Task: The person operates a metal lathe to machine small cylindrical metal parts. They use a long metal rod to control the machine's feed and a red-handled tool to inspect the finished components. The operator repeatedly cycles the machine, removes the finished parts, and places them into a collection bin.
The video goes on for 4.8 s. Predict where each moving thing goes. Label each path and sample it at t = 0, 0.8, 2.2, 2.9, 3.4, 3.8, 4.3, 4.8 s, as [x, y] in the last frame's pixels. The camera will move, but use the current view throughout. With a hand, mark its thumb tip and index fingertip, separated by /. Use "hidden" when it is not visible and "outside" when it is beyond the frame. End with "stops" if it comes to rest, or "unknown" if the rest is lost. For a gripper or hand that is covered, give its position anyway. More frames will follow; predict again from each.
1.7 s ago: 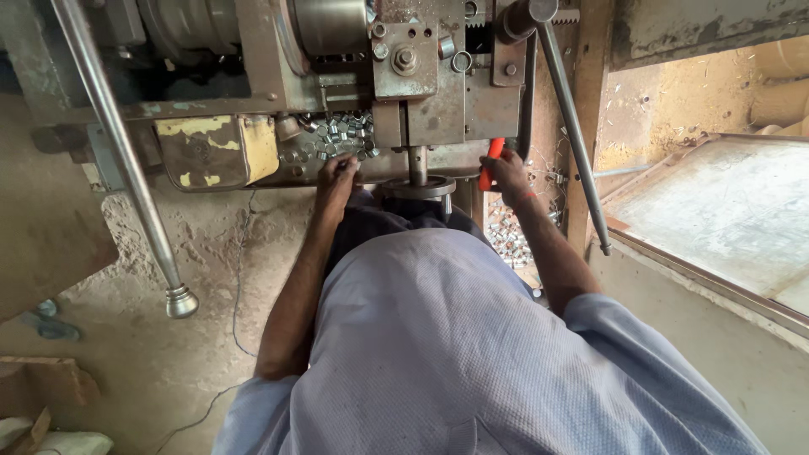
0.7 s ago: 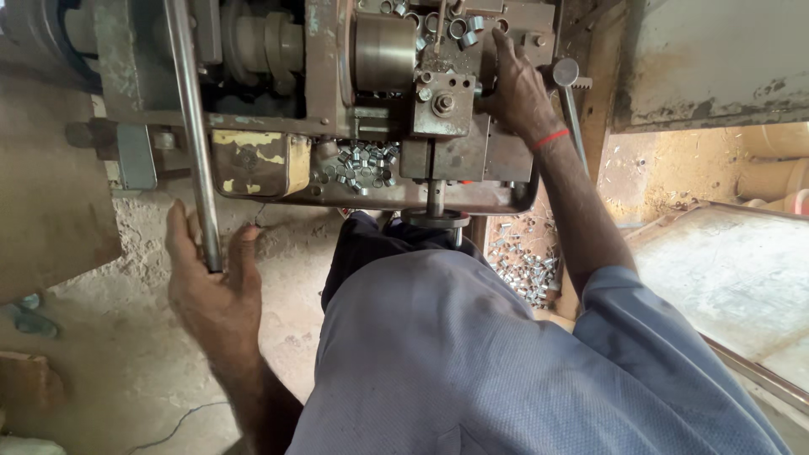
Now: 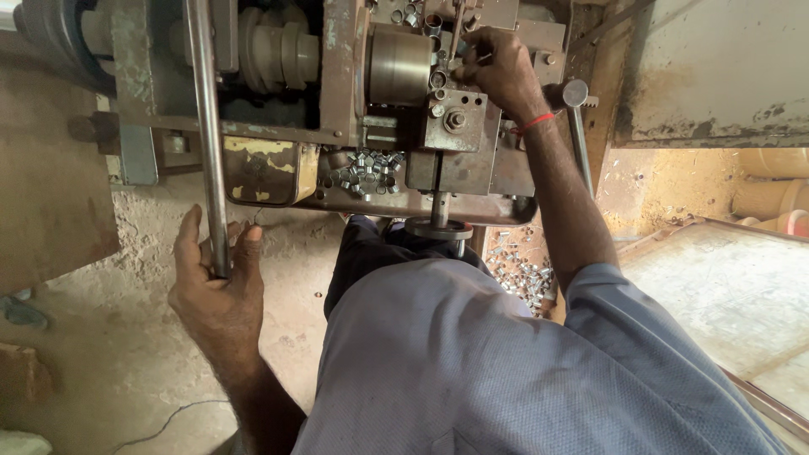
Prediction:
left hand: [258, 229]/[198, 211] [253, 230]/[207, 215] [245, 237]/[215, 228] [251, 233]/[222, 228] [249, 240]/[223, 233] [248, 237]/[226, 239] [245, 237]/[224, 234] [246, 233]/[226, 230]
right hand: [463, 66]/[465, 50] [457, 62]/[447, 44] [502, 64]/[522, 38] [500, 99]/[505, 85] [562, 133]/[573, 119] [585, 75]/[555, 69] [572, 132]/[565, 124] [568, 130]/[553, 122]

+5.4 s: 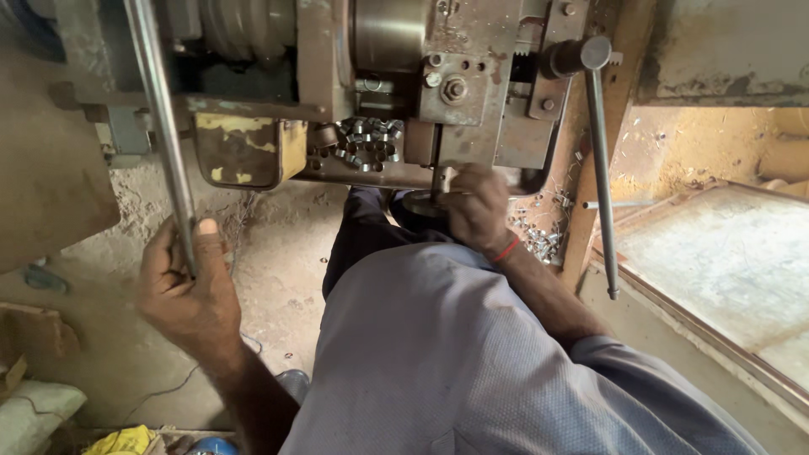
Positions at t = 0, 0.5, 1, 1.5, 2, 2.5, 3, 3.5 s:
long steel lever with knob: [162, 114] [145, 109] [137, 82] [139, 78] [131, 55] [135, 47] [130, 57] [113, 82]
dark feed lever with round hub: [603, 177] [603, 177] [603, 177] [603, 177] [603, 177] [603, 177] [603, 177] [580, 176]
left hand: [209, 226]/[184, 216] [193, 227]/[165, 209] [188, 231]/[163, 197] [178, 238]/[133, 176] [175, 233]/[140, 170] [205, 240]/[164, 176] [150, 235]/[125, 226] [45, 242]/[88, 226]
right hand: [450, 194]/[447, 191] [368, 143]/[369, 117] [359, 94]/[365, 79] [334, 66]/[339, 41] [361, 161]/[357, 140] [433, 267]/[438, 263] [479, 246]/[487, 238] [553, 186]/[584, 174]

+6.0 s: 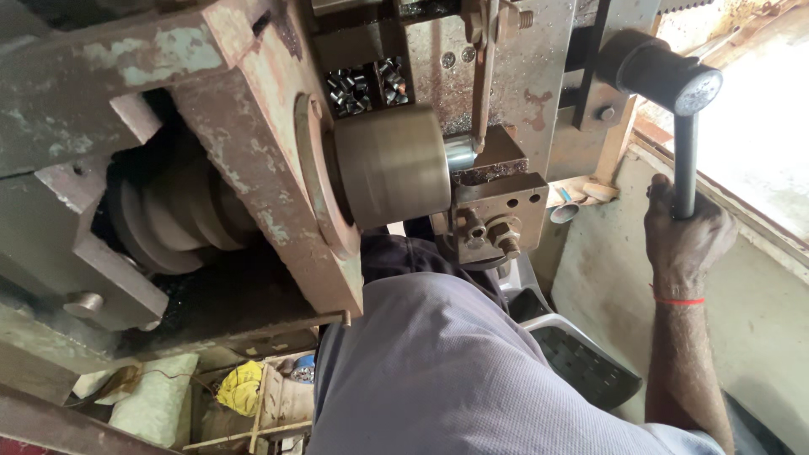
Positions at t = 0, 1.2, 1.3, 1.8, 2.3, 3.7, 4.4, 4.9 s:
long steel lever with knob: [63, 427] [45, 288] [71, 277] [28, 303] outside outside outside outside
left hand: [187, 435]/[213, 432] [175, 437]/[217, 426] [153, 452]/[205, 425] outside outside outside outside outside
right hand: [662, 185]/[657, 198] [658, 182]/[667, 196] [660, 185]/[669, 196] [659, 182]/[692, 170] [528, 260]/[570, 224] [439, 232]/[440, 222] [482, 259]/[479, 259] [466, 227]/[465, 214]

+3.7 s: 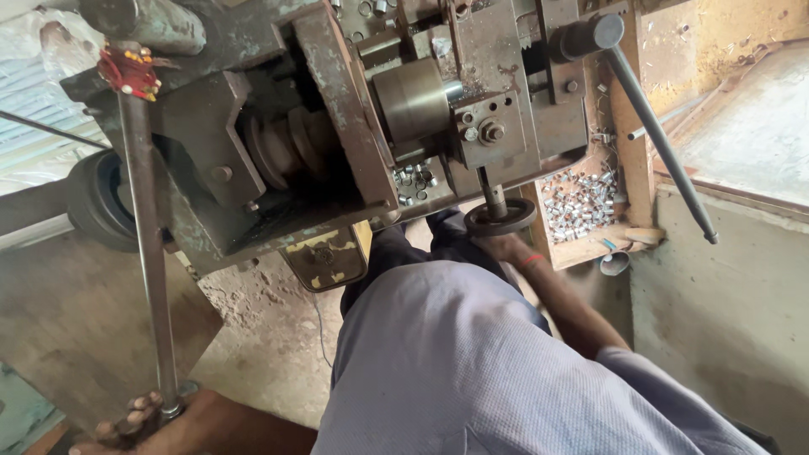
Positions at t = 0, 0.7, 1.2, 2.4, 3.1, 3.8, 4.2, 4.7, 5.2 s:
long steel lever with knob: [150, 240] [146, 251] [148, 253] [148, 253] [158, 251] [161, 279] [164, 263] [150, 280] [152, 258]
round metal handwheel: [499, 216] [495, 216] [496, 217] [494, 216] [488, 221] [464, 211] [476, 221] [473, 219] [497, 223]
left hand: outside/[103, 426] [103, 441]/[86, 444] outside/[113, 429] outside/[111, 430] [102, 445]/outside outside/[122, 447] outside/[104, 443] outside [151, 413]/[89, 450]
right hand: [470, 227]/[469, 223] [509, 237]/[508, 240] [491, 219]/[488, 210] [558, 203]/[527, 235] [473, 230]/[475, 228] [463, 212]/[461, 205] [471, 242]/[470, 241] [497, 217]/[483, 230] [555, 205]/[533, 239]

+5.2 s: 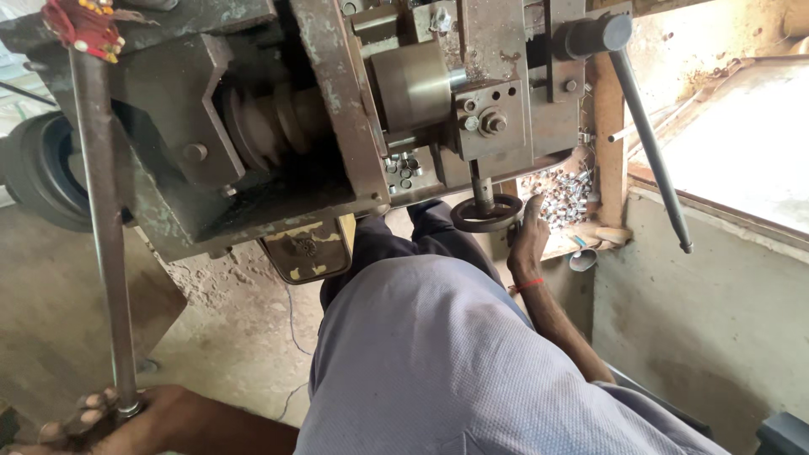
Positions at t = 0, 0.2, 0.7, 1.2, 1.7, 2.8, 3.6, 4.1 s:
left hand: [106, 399]/[30, 439] [58, 445]/[15, 442] outside/[56, 422] outside/[88, 413] outside outside/[48, 427] outside/[94, 423] [77, 439]/outside
right hand: [544, 197]/[519, 230] [542, 196]/[512, 227] [464, 216]/[464, 220] [488, 223]/[480, 215] [496, 220]/[488, 209] [531, 206]/[506, 238] [478, 225]/[469, 216] [491, 216]/[491, 213]

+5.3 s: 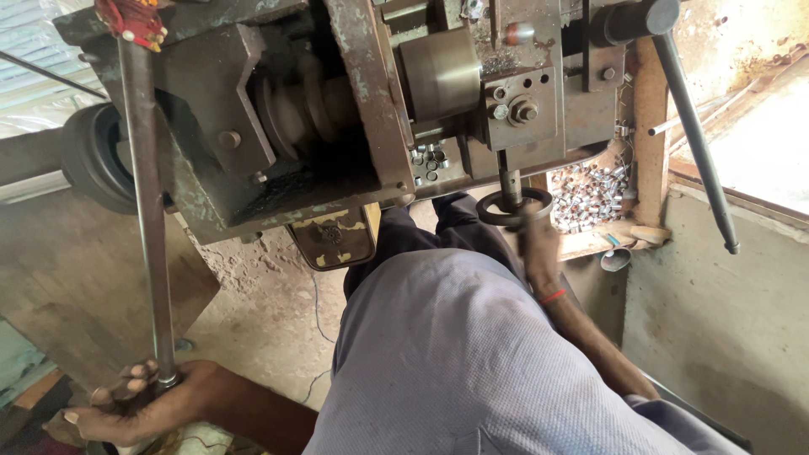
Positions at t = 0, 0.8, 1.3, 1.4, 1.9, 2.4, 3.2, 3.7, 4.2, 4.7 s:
left hand: [124, 397]/[75, 406] [142, 369]/[89, 413] [115, 396]/[61, 408] [118, 391]/[61, 411] [122, 385]/[71, 404] [129, 380]/[67, 407] [140, 372]/[93, 412] [128, 389]/[70, 407] [120, 384]/[70, 404] [124, 394]/[75, 400]
right hand: [531, 209]/[514, 226] [508, 209]/[502, 204] [480, 226]/[480, 218] [495, 222]/[485, 234] [571, 192]/[535, 219] [570, 198]/[536, 226] [517, 215]/[501, 205] [507, 209]/[510, 201] [570, 191]/[531, 197] [575, 190]/[534, 212]

